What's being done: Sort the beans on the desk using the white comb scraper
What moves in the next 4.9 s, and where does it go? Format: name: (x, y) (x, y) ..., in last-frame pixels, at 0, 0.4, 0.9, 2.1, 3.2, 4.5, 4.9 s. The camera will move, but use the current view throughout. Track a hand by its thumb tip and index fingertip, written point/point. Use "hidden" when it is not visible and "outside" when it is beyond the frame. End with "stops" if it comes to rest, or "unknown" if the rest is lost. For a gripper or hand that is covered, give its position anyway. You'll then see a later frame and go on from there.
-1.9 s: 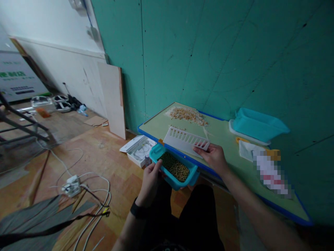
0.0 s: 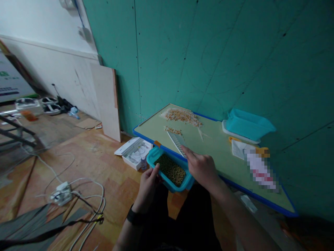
white slotted comb scraper: (177, 143) (195, 137) (200, 123) (197, 123) (198, 122) (191, 123) (185, 125)
right hand: (191, 157)/(181, 146) (206, 150)/(200, 140) (206, 129)/(206, 128) (202, 127)/(203, 125) (203, 126)/(204, 124) (195, 127)/(196, 124) (189, 129)/(190, 126)

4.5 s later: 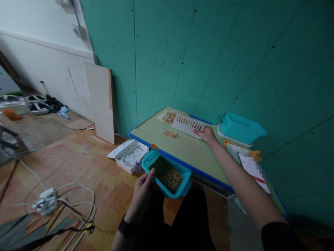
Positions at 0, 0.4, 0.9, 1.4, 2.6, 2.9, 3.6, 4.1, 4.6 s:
white slotted comb scraper: (188, 126) (182, 128) (183, 128) (182, 130) (180, 132) (182, 131) (181, 134) (202, 151) (192, 152)
right hand: (192, 130)/(193, 128) (187, 132)/(187, 129) (188, 133)/(188, 129) (188, 135)/(188, 132) (188, 137)/(187, 133) (189, 136)/(188, 133) (190, 139)/(188, 136) (208, 158)/(206, 156) (198, 160)/(195, 158)

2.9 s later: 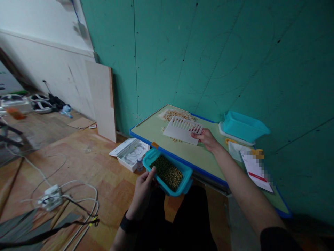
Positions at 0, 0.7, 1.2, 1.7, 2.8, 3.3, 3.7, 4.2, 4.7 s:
white slotted comb scraper: (183, 130) (182, 133) (203, 149) (193, 150) (183, 141) (184, 137) (173, 127) stops
teal container of green and yellow beans: (168, 172) (167, 172) (168, 171) (166, 169) (161, 166) (160, 166) (156, 165) stops
left hand: (155, 168)/(156, 178) (155, 168)/(155, 179) (157, 167)/(157, 176) (155, 163)/(154, 174) (150, 159)/(149, 170) (148, 159)/(147, 169) (145, 158)/(144, 168) stops
right hand: (190, 135)/(189, 131) (191, 137)/(189, 134) (209, 156)/(207, 154) (199, 158)/(196, 156) (189, 147)/(187, 145) (189, 143)/(187, 142) (178, 133)/(178, 133) stops

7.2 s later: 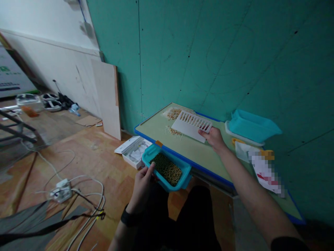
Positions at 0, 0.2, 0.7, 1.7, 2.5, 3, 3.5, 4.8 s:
white slotted comb scraper: (192, 125) (190, 126) (190, 127) (188, 129) (187, 131) (186, 133) (191, 135) (200, 157)
right hand: (197, 130)/(198, 127) (195, 131)/(197, 130) (195, 132)/(196, 130) (194, 135)/(194, 132) (194, 136)/(193, 134) (194, 138)/(193, 135) (199, 140)/(198, 138) (207, 166)/(205, 165)

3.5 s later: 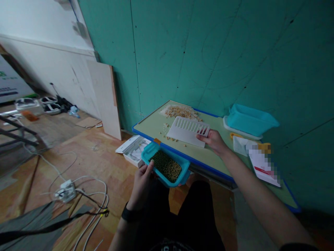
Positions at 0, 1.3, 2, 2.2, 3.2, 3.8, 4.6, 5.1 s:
white slotted comb scraper: (188, 132) (197, 153) (193, 147) (190, 145) (188, 135) (183, 142) (170, 138) (189, 122)
teal container of green and yellow beans: (166, 165) (168, 165) (163, 162) (162, 161) (159, 159) (158, 159) (155, 158) (160, 163)
left hand: (154, 162)/(155, 171) (156, 159)/(155, 171) (152, 155)/(151, 167) (151, 154)/(150, 166) (147, 153)/(146, 164) (147, 152)/(146, 163) (144, 151)/(142, 161) (147, 156)/(146, 167)
right hand: (196, 136)/(196, 135) (204, 161)/(202, 160) (198, 154)/(198, 154) (197, 152)/(197, 152) (194, 142)/(195, 142) (190, 146)/(190, 147) (176, 144)/(176, 143) (193, 128)/(195, 127)

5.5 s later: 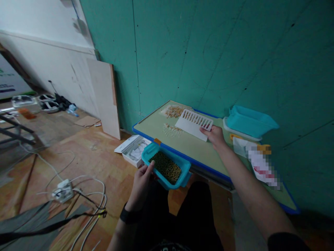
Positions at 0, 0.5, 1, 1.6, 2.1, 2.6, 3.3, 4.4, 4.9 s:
white slotted comb scraper: (194, 124) (193, 125) (191, 126) (189, 128) (188, 130) (188, 130) (201, 147) (185, 137) (183, 137)
left hand: (154, 162)/(155, 173) (156, 163)/(156, 174) (156, 163)/(157, 173) (156, 164)/(156, 173) (155, 163)/(155, 174) (156, 163)/(156, 173) (160, 161)/(159, 172) (151, 156)/(150, 167) (150, 155)/(149, 167)
right hand: (198, 128)/(201, 127) (198, 128)/(200, 128) (197, 130)/(199, 129) (196, 131)/(197, 131) (195, 133)/(196, 132) (196, 133)/(197, 132) (207, 156)/(207, 156) (191, 142)/(192, 142) (188, 141)/(189, 141)

